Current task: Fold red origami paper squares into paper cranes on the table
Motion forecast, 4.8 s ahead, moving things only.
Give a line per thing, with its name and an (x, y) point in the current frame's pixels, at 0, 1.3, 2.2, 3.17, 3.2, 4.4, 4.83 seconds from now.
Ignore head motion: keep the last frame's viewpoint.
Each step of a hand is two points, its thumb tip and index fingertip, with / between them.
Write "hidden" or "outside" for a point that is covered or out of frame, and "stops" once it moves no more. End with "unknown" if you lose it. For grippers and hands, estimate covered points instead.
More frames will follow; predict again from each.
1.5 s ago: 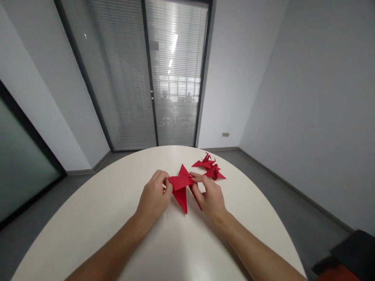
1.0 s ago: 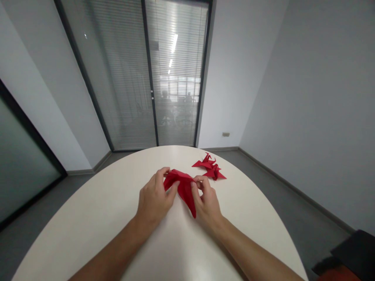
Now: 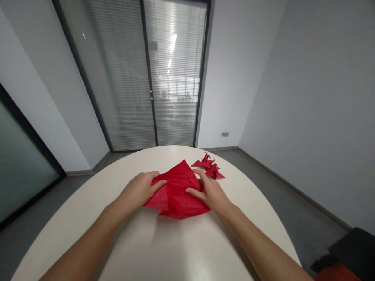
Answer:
red origami paper: (178, 192) (165, 193) (146, 180) (136, 180) stops
red origami paper crane: (214, 173) (214, 173) (213, 171) (177, 187) (176, 185) (176, 185) (175, 182)
left hand: (166, 179)/(162, 185) (159, 185)/(157, 192) (152, 184)/(144, 177) (175, 189)/(177, 188) (174, 189)/(177, 188) (170, 182)/(169, 181) (174, 185)/(174, 185)
right hand: (188, 187)/(191, 171) (183, 200)/(179, 205) (212, 170)/(216, 164) (178, 190)/(180, 178) (178, 191)/(179, 178) (182, 186)/(183, 185) (177, 193)/(177, 180)

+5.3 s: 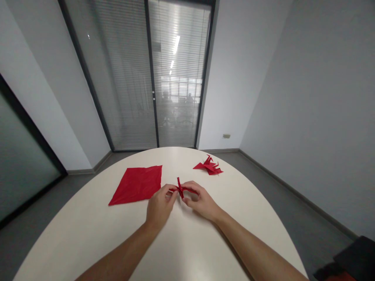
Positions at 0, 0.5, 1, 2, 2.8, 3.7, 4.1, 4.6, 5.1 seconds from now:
red origami paper crane: (180, 189) (173, 187) (167, 183) (179, 188) (176, 188) (184, 191) (185, 192) (182, 190) (179, 186)
left hand: (176, 191)/(177, 190) (168, 186)/(168, 186) (165, 182)/(163, 183) (179, 194)/(174, 190) (176, 195)/(174, 185) (179, 197)/(178, 198) (179, 200)/(180, 199) (177, 195)/(178, 195) (178, 189)/(172, 189)
right hand: (184, 200)/(179, 187) (180, 194)/(172, 187) (176, 197)/(170, 193) (183, 190)/(179, 182) (185, 200)/(171, 191) (191, 186)/(187, 172) (192, 183)/(189, 186) (190, 182)/(185, 184) (190, 190)/(185, 179)

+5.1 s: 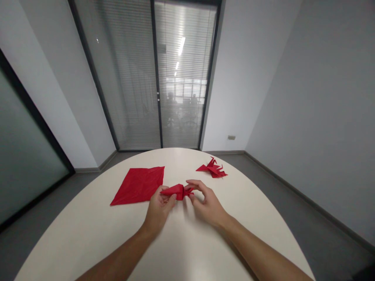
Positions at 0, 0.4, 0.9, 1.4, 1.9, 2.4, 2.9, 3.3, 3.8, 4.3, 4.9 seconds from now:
red origami paper crane: (179, 191) (180, 191) (182, 188) (182, 191) (179, 188) (178, 196) (179, 200) (179, 204) (180, 206) (187, 207) (193, 200)
left hand: (179, 194)/(172, 193) (177, 192)/(174, 190) (173, 194)/(172, 193) (171, 194)/(171, 195) (177, 196)/(173, 189) (175, 190)/(169, 196) (177, 194)/(176, 195) (177, 198)/(177, 195) (177, 195)/(177, 198) (182, 204)/(179, 198) (175, 197)/(176, 197)
right hand: (191, 195)/(186, 183) (186, 197)/(187, 186) (189, 191)/(192, 185) (187, 189)/(188, 197) (184, 200)/(175, 195) (186, 200)/(179, 191) (186, 198)/(181, 194) (186, 200)/(181, 198) (186, 195)/(182, 196) (192, 189)/(189, 187) (196, 182)/(196, 185)

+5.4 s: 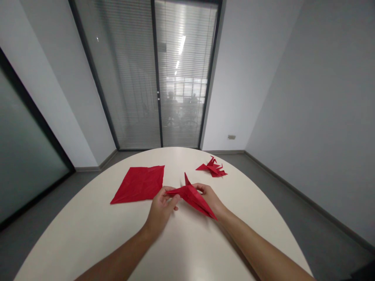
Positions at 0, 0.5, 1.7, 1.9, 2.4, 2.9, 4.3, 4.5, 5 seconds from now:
red origami paper crane: (191, 196) (181, 193) (185, 199) (184, 200) (183, 199) (187, 202) (186, 202) (188, 197) (191, 186)
left hand: (180, 195)/(176, 193) (177, 191)/(174, 194) (182, 199)/(179, 196) (184, 202)/(180, 196) (180, 202)/(179, 196) (176, 194)/(175, 194) (178, 192)/(179, 196) (179, 191)/(175, 203) (178, 191)/(173, 202)
right hand: (188, 192)/(187, 192) (184, 198)/(181, 187) (189, 193)/(183, 191) (190, 193)/(185, 192) (191, 192)/(185, 191) (195, 191)/(189, 189) (192, 189)/(191, 190) (195, 184)/(196, 186) (201, 175)/(201, 176)

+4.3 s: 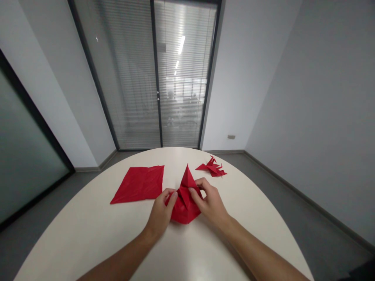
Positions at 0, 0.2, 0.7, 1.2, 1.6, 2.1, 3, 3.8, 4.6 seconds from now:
red origami paper crane: (185, 201) (188, 197) (191, 185) (187, 191) (187, 184) (187, 191) (189, 189) (182, 176) (141, 189)
left hand: (178, 192)/(178, 196) (179, 191)/(175, 202) (178, 190)/(173, 202) (178, 192)/(184, 188) (179, 194)/(178, 188) (176, 190)/(174, 187) (176, 192)/(177, 190) (163, 174)/(160, 177) (125, 171)/(125, 176)
right hand: (192, 189)/(191, 189) (194, 184)/(196, 186) (200, 175)/(201, 175) (197, 186)/(201, 184) (201, 182)/(204, 178) (201, 177)/(204, 178) (204, 173)/(205, 174) (206, 173)/(204, 173) (217, 179)/(216, 173)

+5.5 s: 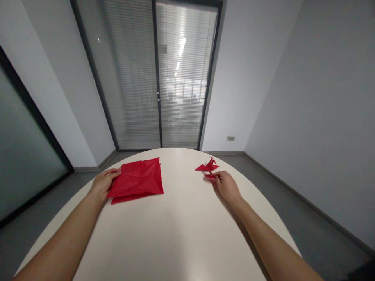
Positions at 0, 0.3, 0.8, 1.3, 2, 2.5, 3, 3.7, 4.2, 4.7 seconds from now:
red origami paper crane: (212, 177) (205, 176) (185, 186) (177, 192) (179, 193) (177, 192) (181, 201) (185, 199) (187, 196) (185, 193)
right hand: (216, 177)/(212, 176) (208, 178)/(206, 178) (192, 192)/(188, 191) (183, 204)/(181, 203) (184, 196)/(185, 186) (189, 193)/(184, 184) (185, 198)/(183, 192) (190, 187)/(189, 191) (190, 185)/(196, 184) (183, 204)/(181, 180)

